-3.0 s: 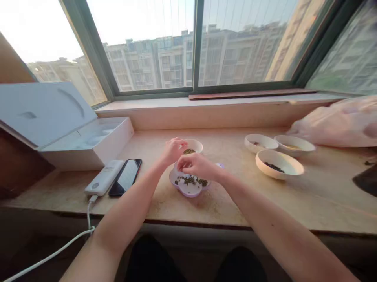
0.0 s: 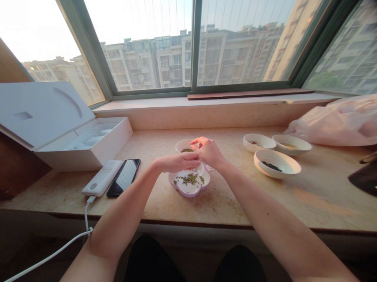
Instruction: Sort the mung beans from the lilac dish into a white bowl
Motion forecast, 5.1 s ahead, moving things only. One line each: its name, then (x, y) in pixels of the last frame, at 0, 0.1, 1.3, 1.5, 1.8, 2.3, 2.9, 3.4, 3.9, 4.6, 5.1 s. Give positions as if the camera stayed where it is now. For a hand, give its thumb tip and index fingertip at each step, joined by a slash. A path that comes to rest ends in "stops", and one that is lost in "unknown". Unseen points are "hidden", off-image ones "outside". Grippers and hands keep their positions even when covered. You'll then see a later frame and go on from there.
pinch of mung beans: (197, 162) (197, 160) (187, 152) (187, 145) (187, 142) hidden hidden hidden hidden hidden hidden
pinch of mung beans: hidden hidden hidden hidden (182, 178) (182, 168) (186, 157) (201, 151) (203, 152) (199, 155) (191, 143)
pinch of mung beans: hidden hidden hidden hidden hidden hidden hidden hidden hidden (191, 180) (193, 171)
left hand: (202, 164)/(196, 168) (203, 160)/(194, 165) (184, 154)/(181, 158) (186, 146)/(183, 153) (193, 140)/(189, 144) (184, 146)/(186, 148) (186, 151)/(186, 151) (194, 168)/(193, 170) (188, 185)/(194, 176) (191, 181)/(190, 183) (193, 173)/(190, 176)
right hand: (193, 147)/(190, 147) (193, 148)/(190, 148) (186, 182)/(180, 180) (185, 181)/(181, 183) (186, 180)/(182, 183) (186, 172)/(181, 175) (187, 162)/(187, 154) (203, 156)/(205, 146) (205, 158)/(206, 147) (201, 162)/(202, 151) (189, 144)/(191, 141)

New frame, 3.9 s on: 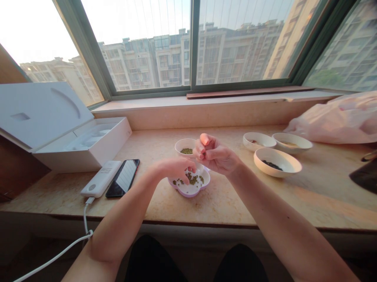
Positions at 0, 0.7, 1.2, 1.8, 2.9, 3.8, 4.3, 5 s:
pinch of mung beans: (202, 152) (198, 154) (190, 143) hidden hidden hidden hidden hidden
pinch of mung beans: hidden (191, 179) (192, 170) (196, 170) (183, 156) (187, 144) hidden hidden
pinch of mung beans: hidden hidden hidden hidden hidden hidden (179, 175) (178, 164)
left hand: (188, 184)/(194, 176) (191, 181)/(190, 182) (192, 172)/(190, 176) (197, 176)/(198, 177) (184, 154)/(181, 149) (188, 146)/(190, 147) (182, 146)/(186, 148) (183, 146)/(186, 145)
right hand: (204, 158)/(205, 147) (200, 161)/(201, 151) (188, 144)/(190, 141) (194, 146)/(189, 146) (179, 177)/(177, 174) (183, 176)/(178, 182) (183, 175)/(178, 177) (177, 166)/(176, 165)

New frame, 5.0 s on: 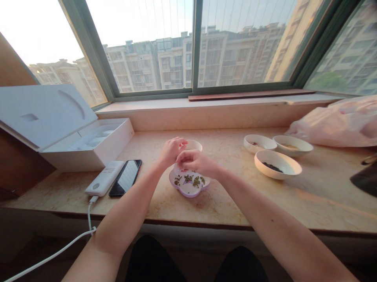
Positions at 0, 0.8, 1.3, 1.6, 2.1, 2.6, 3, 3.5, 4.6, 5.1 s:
pinch of mung beans: (180, 164) (193, 151) (196, 153) (195, 154) (197, 152) (191, 144) hidden hidden hidden hidden
pinch of mung beans: hidden hidden hidden hidden (191, 176) (196, 173) (198, 168) (190, 165) (185, 160) (190, 145)
left hand: (185, 147)/(187, 147) (190, 179)/(192, 174) (187, 183)/(191, 177) (188, 181)/(191, 181) (192, 176)/(189, 178) (194, 176)/(197, 177) (200, 174)/(198, 169) (191, 170)/(182, 162) (183, 164)/(178, 162) (192, 145)/(193, 146)
right hand: (178, 167)/(178, 166) (196, 152)/(199, 149) (199, 155)/(202, 151) (200, 157)/(203, 152) (199, 154)/(203, 150) (190, 143)/(193, 139) (195, 151)/(189, 148) (192, 153)/(187, 151) (182, 186)/(177, 177) (181, 179)/(179, 183)

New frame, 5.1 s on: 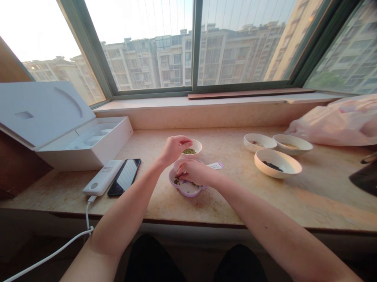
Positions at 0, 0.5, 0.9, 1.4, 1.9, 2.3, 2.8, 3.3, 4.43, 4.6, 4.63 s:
pinch of mung beans: hidden (176, 179) (180, 167) (181, 159) (192, 154) (196, 155) (198, 155) (198, 154) hidden hidden hidden
pinch of mung beans: hidden hidden hidden hidden hidden hidden hidden (195, 180) (194, 159) stops
left hand: (192, 144)/(193, 145) (185, 147)/(188, 150) (184, 145)/(188, 145) (186, 150)/(188, 150) (194, 173)/(195, 170) (194, 189)/(201, 176) (196, 183)/(196, 182) (197, 179)/(195, 182) (195, 162)/(192, 157) stops
right hand: (181, 178)/(179, 182) (181, 177)/(179, 183) (184, 171)/(181, 172) (180, 162)/(186, 158) (193, 159)/(199, 151) (198, 159)/(206, 150) (199, 159)/(206, 150) (199, 158)/(208, 149) (195, 147)/(192, 146) stops

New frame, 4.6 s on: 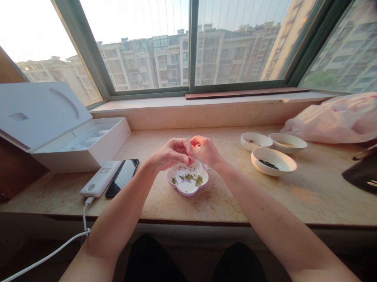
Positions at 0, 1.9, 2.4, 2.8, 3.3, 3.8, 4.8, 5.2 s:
pinch of mung beans: hidden hidden (179, 171) (182, 158) (195, 143) (196, 143) (198, 137) (194, 141)
left hand: (191, 162)/(187, 157) (184, 148)/(187, 150) (183, 146)/(186, 146) (184, 146)/(187, 146) (188, 152)/(188, 158) (187, 162)/(192, 166) (186, 171)/(188, 175) (191, 170)/(192, 167)
right hand: (192, 147)/(189, 147) (184, 171)/(184, 175) (185, 172)/(184, 177) (180, 161)/(181, 159) (197, 141)/(201, 139) (198, 144)/(204, 140) (198, 136)/(204, 134) (193, 141)/(194, 140)

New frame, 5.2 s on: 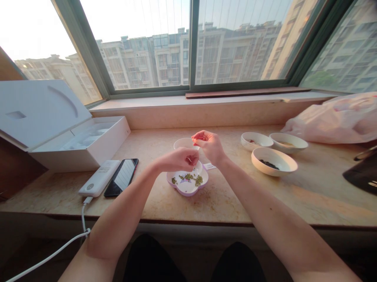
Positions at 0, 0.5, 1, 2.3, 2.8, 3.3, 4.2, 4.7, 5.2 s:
pinch of mung beans: (193, 164) (195, 155) (193, 155) (186, 145) hidden hidden hidden hidden hidden
pinch of mung beans: hidden hidden hidden hidden hidden (185, 169) (182, 155) (192, 149) (201, 150)
left hand: (191, 170)/(192, 166) (197, 160)/(187, 155) (195, 160)/(184, 152) (182, 144)/(188, 146) (184, 146)/(189, 144) (187, 147)/(191, 146) (186, 150)/(189, 144) (191, 152)/(193, 157) (188, 166)/(189, 169)
right hand: (193, 141)/(194, 140) (193, 151)/(189, 149) (192, 149)/(189, 147) unknown

